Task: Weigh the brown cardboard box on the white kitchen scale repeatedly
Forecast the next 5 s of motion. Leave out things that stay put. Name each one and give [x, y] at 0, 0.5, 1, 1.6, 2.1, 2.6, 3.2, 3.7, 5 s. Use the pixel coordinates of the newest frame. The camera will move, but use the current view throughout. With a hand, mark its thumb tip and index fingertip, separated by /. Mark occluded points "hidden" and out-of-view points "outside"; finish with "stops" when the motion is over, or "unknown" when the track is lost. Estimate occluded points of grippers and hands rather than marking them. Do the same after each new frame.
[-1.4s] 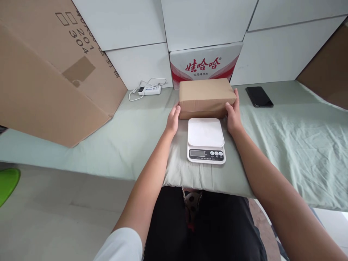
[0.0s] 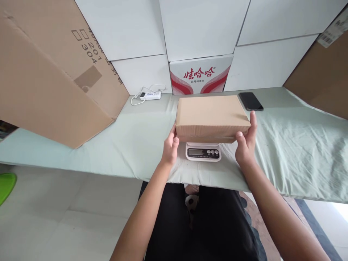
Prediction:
small brown cardboard box: [212, 119] [212, 118] [208, 90] [203, 103] [203, 103] [203, 102] [206, 95] [211, 118] [208, 94]
left hand: [177, 136]/[181, 123] [178, 137]/[182, 124] [175, 104]/[181, 99] [180, 109]/[182, 106] [181, 108]/[182, 107] [177, 108]/[180, 106] [178, 112]/[181, 104] [175, 138]/[181, 125] [170, 115]/[175, 106]
right hand: [235, 133]/[248, 111] [238, 132]/[246, 111] [234, 105]/[238, 83] [221, 109]/[226, 94] [218, 109]/[225, 94] [219, 111]/[227, 94] [228, 113]/[239, 87] [233, 139]/[249, 113] [236, 110]/[243, 85]

